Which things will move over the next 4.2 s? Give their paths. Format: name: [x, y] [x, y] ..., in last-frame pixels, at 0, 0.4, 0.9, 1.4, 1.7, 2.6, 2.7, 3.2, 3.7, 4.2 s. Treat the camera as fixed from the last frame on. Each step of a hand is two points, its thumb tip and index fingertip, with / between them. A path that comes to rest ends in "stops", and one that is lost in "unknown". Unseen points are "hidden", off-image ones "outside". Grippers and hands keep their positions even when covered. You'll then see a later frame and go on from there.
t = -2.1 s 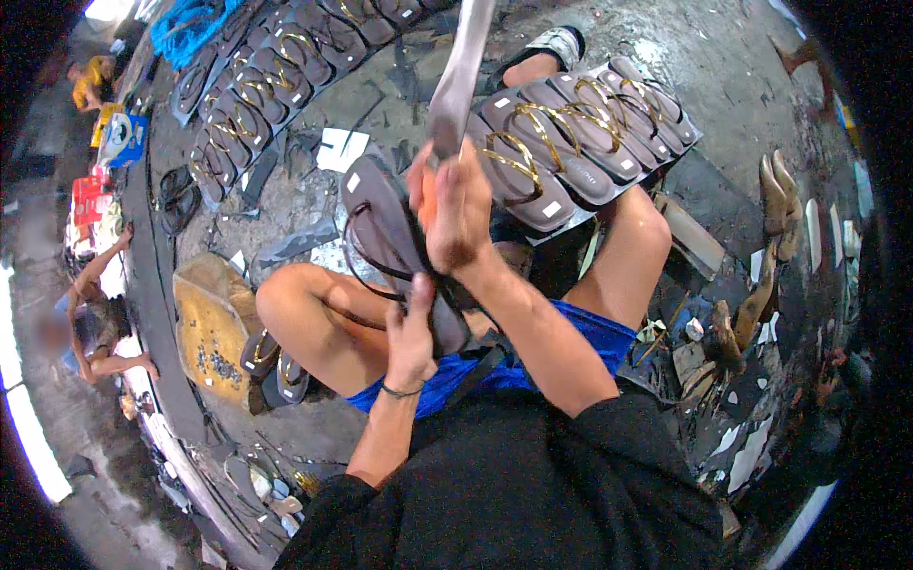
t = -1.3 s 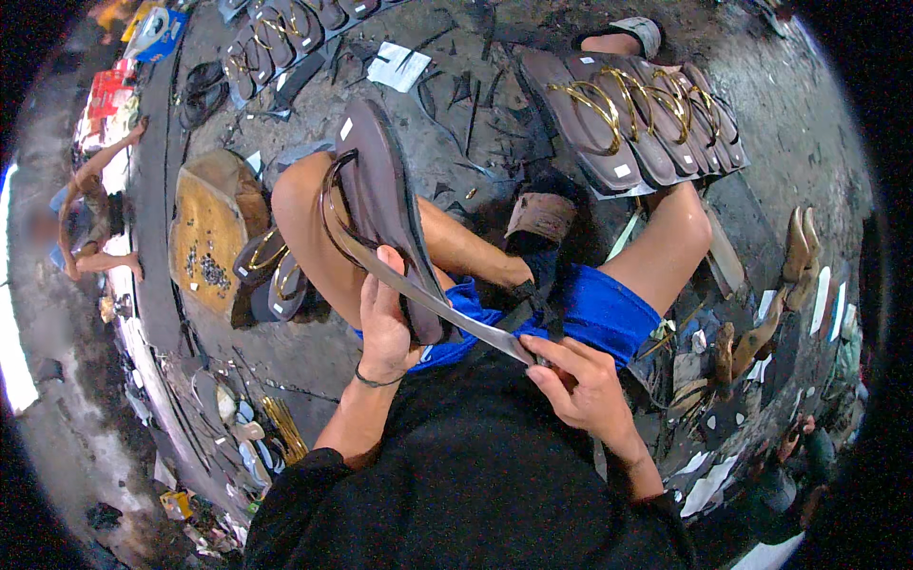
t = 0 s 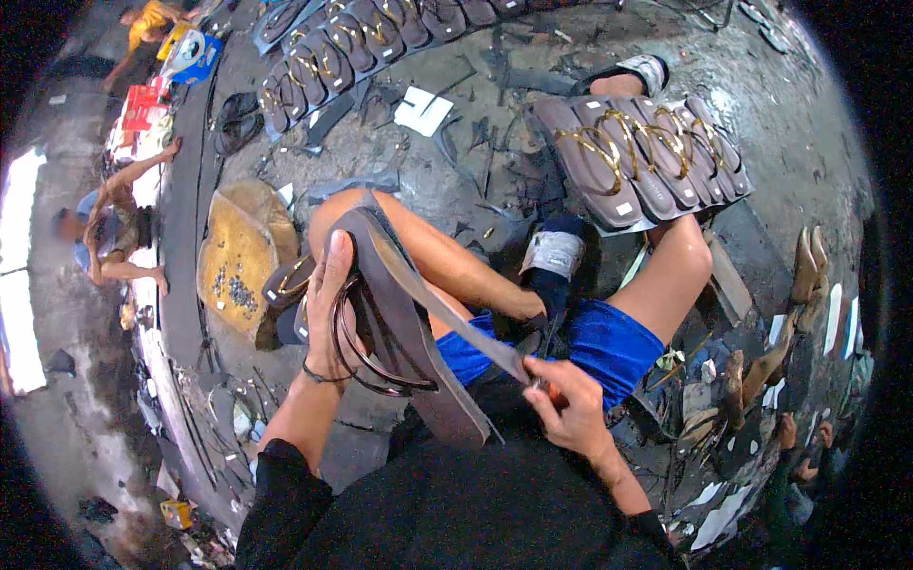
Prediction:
long knife with orange handle: [468, 332] [451, 308] [479, 291] [472, 357] [435, 338] [532, 334] [529, 332] [471, 289] [481, 333] [427, 244]
brown flip-flop with dark straps: [404, 328] [416, 354] [374, 315] [427, 384] [435, 390] [445, 258] [449, 275] [436, 298] [430, 307] [423, 311]
left hand: [338, 237]/[363, 233] [380, 268]/[380, 251] [375, 282]/[373, 230] [448, 381]/[448, 349] [469, 397]/[475, 353] [437, 248]/[464, 240] [445, 264]/[460, 254] [429, 296]/[458, 293] [426, 319]/[434, 301] [417, 327]/[435, 323]
right hand: [523, 391]/[530, 359] [512, 366]/[516, 336] [555, 349]/[557, 317] [560, 390]/[557, 360] [513, 365]/[503, 335] [565, 399]/[577, 371] [567, 402]/[579, 375] [522, 353]/[526, 327] [539, 387]/[544, 365] [462, 284]/[468, 259]

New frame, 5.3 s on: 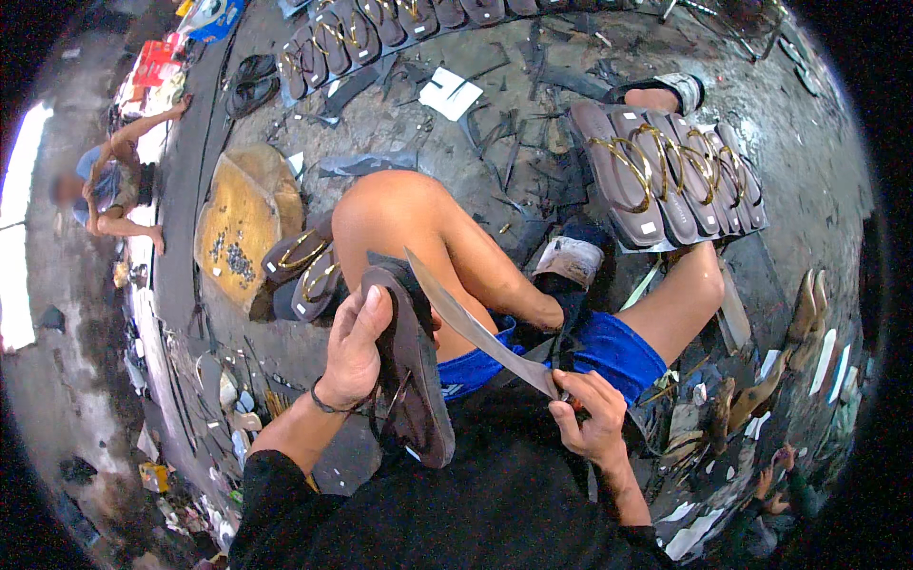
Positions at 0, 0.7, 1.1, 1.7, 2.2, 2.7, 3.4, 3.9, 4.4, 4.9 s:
long knife with orange handle: [496, 349] [492, 352] [479, 331] [493, 183] [537, 320] [555, 250] [678, 296] [596, 224] [589, 214] [586, 223]
brown flip-flop with dark straps: [409, 363] [421, 379] [431, 383] [403, 264] [432, 260] [350, 277] [285, 276] stops
brown flip-flop with gold straps: [616, 174] [616, 174] [616, 174] [616, 174] [616, 174] [616, 174] [597, 128] [534, 116] [534, 131] [532, 151]
rubber sheet with a row of flip-flops: [699, 177] [699, 177] [699, 177] [699, 177] [699, 177] [699, 177] [700, 181] [674, 165] [674, 168] [678, 171]
left hand: [370, 289]/[415, 289] [406, 327]/[421, 306] [456, 355]/[466, 327] [457, 327]/[503, 319] [471, 274]/[495, 269] [376, 317]/[400, 293] [618, 171]/[623, 175] [544, 131]/[545, 137] [540, 151]/[543, 154] [538, 181]/[544, 181]
right hand: [546, 403]/[558, 375] [583, 405]/[595, 363] [555, 372]/[557, 330] [556, 320]/[539, 260] [566, 398]/[586, 370] [575, 326]/[563, 307] [641, 339]/[651, 316] [581, 307]/[594, 289] [586, 285]/[601, 280] [581, 257]/[596, 255]

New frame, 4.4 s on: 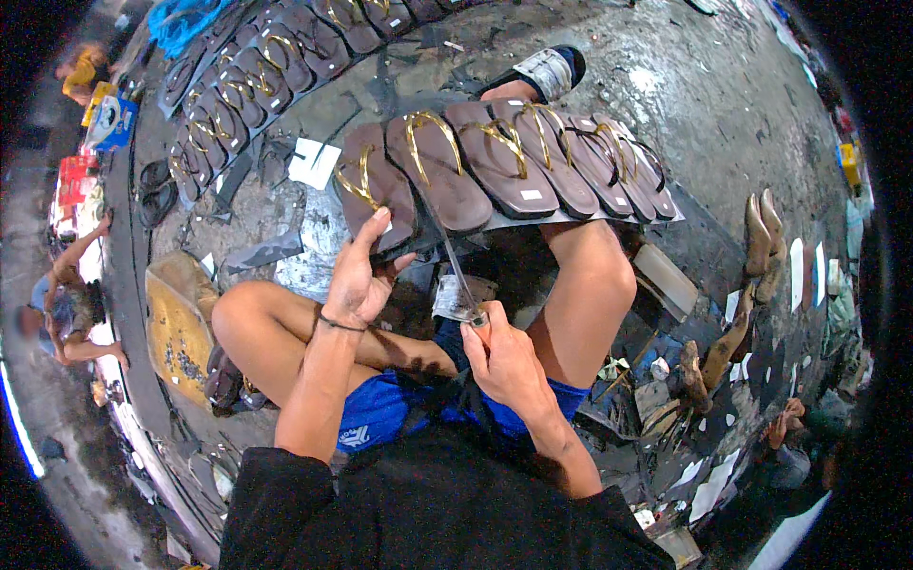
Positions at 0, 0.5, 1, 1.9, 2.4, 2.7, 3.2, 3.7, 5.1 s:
long knife with orange handle: [451, 256] [455, 263] [430, 246] [379, 213] [370, 390] [373, 410] [337, 358] [352, 438] [419, 402]
brown flip-flop with gold straps: [377, 188] [387, 205] [389, 218] [206, 373] [317, 434] [333, 430] [274, 413] [336, 475] [329, 349]
rubber sheet with a row of flip-flops: [545, 164] [552, 165] [554, 170] [566, 162] stops
left hand: [379, 213]/[389, 211] [393, 238]/[403, 234] [395, 248]/[406, 245] [138, 418]/[116, 381] [226, 355]/[256, 345] [264, 362]/[284, 342] [240, 384]/[242, 332] [345, 462]/[347, 426] [333, 378]/[338, 352]
right hand: [465, 330]/[483, 317] [457, 301]/[477, 290] [443, 276]/[449, 259] [402, 274]/[401, 244] [438, 435]/[435, 412] [442, 458]/[441, 434] [419, 412]/[416, 384] [432, 477]/[432, 448] [466, 450]/[471, 427]

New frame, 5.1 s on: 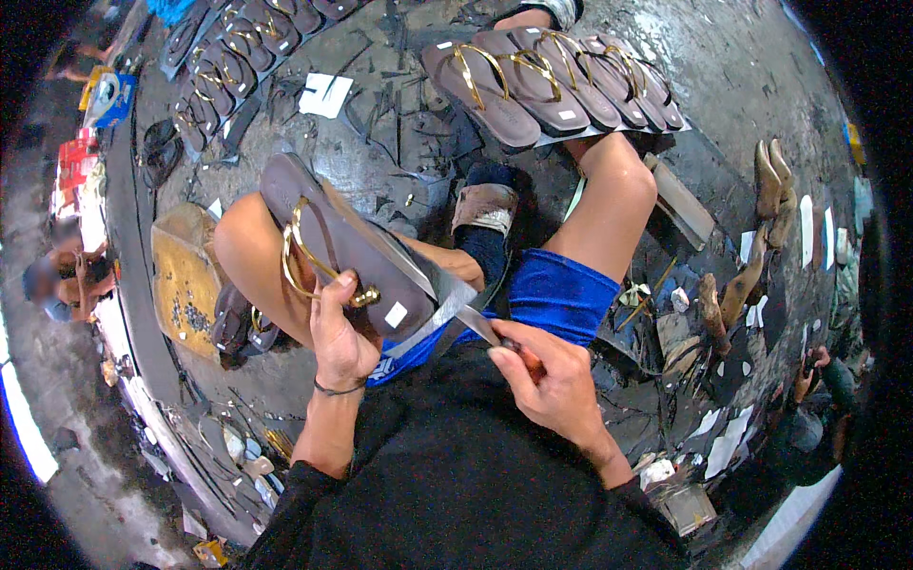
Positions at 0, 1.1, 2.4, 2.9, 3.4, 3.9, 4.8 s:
long knife with orange handle: [445, 295] [326, 214] [390, 307] [336, 298] [395, 286] [439, 278] [701, 232]
brown flip-flop with gold straps: [345, 249] [334, 272] [328, 360] [347, 364] [280, 267] [342, 229] [159, 346]
left hand: [349, 277]/[356, 252] [312, 282]/[348, 272] [282, 291]/[310, 278] [350, 330]/[367, 304] [344, 456]/[343, 402] [326, 222]/[356, 200] [261, 302]/[313, 251]
right hand: [498, 349]/[502, 323] [381, 248]/[380, 221] [470, 339]/[468, 302] [425, 317]/[417, 277] [405, 258]/[383, 197] [498, 338]/[512, 311] [693, 251]/[683, 244]

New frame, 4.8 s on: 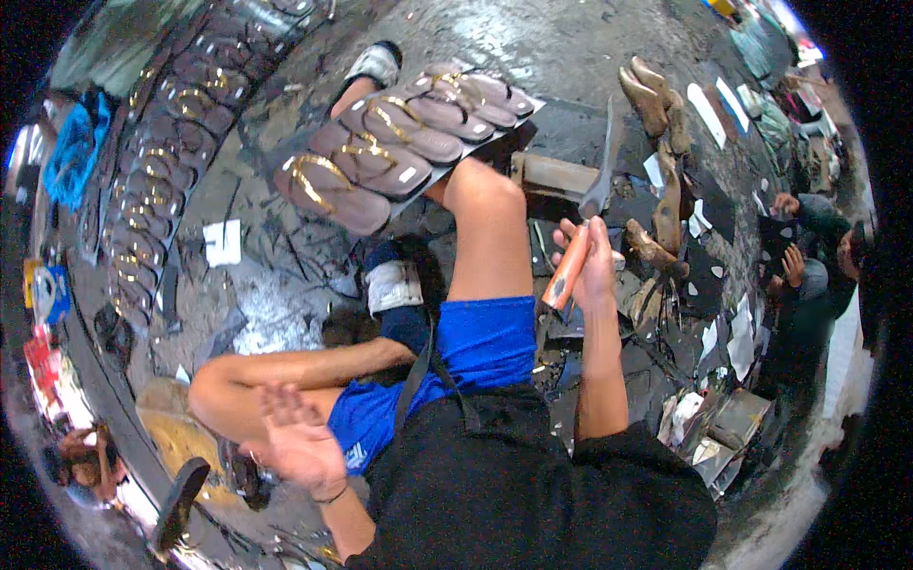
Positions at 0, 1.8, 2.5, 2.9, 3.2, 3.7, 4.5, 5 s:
long knife with orange handle: [595, 199] [512, 223] [373, 264] [373, 252] hidden hidden [339, 326] [343, 404]
brown flip-flop with gold straps: [334, 194] [299, 189] [289, 193] [308, 207] [314, 214] [315, 214] [258, 357] [273, 373]
rubber sheet with a row of flip-flops: [428, 128] [418, 136] [406, 136] [412, 139] [407, 142] stops
left hand: [241, 444]/[262, 389] [322, 188]/[338, 192] [293, 197]/[320, 215] [316, 217]/[341, 227] [320, 222]/[345, 228] [320, 220]/[346, 225] [277, 382]/[303, 372] [282, 405]/[309, 389]
right hand: [595, 221]/[583, 221] [526, 270]/[520, 248] [396, 308]/[404, 285] [376, 273]/[388, 262] [372, 274]/[383, 271] [352, 213]/[340, 218] [400, 351]/[388, 330] [414, 417]/[399, 394]

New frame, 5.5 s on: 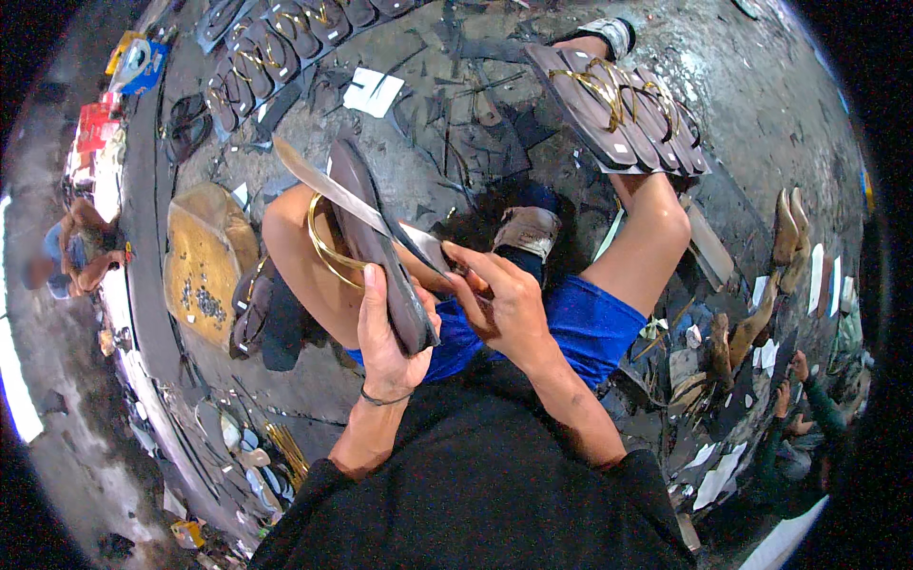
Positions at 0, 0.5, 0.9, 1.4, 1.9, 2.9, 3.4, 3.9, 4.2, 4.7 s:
long knife with orange handle: [388, 228] [434, 247] [470, 256] [428, 330] [428, 244] [486, 221] [514, 210] [497, 310] [513, 267] [475, 305]
brown flip-flop with gold straps: [378, 245] [403, 244] [368, 306] [383, 362] [324, 310] [405, 330] [420, 201] [409, 268] [422, 291] [383, 345]
left hand: [360, 269]/[402, 271] [414, 295]/[431, 278] [290, 234]/[312, 223] [313, 274]/[328, 254] [315, 281]/[308, 221] [419, 420]/[405, 356] [389, 179]/[425, 162] [401, 273]/[422, 250] [447, 324]/[440, 289] [302, 244]/[350, 239]
right hand: [457, 276]/[453, 246] [450, 308]/[458, 285] [505, 344]/[516, 308] [495, 378]/[502, 349] [507, 310]/[507, 278] [517, 330]/[503, 230] [554, 334]/[584, 285] [534, 361]/[540, 329] [514, 269]/[514, 246] [528, 356]/[535, 324]

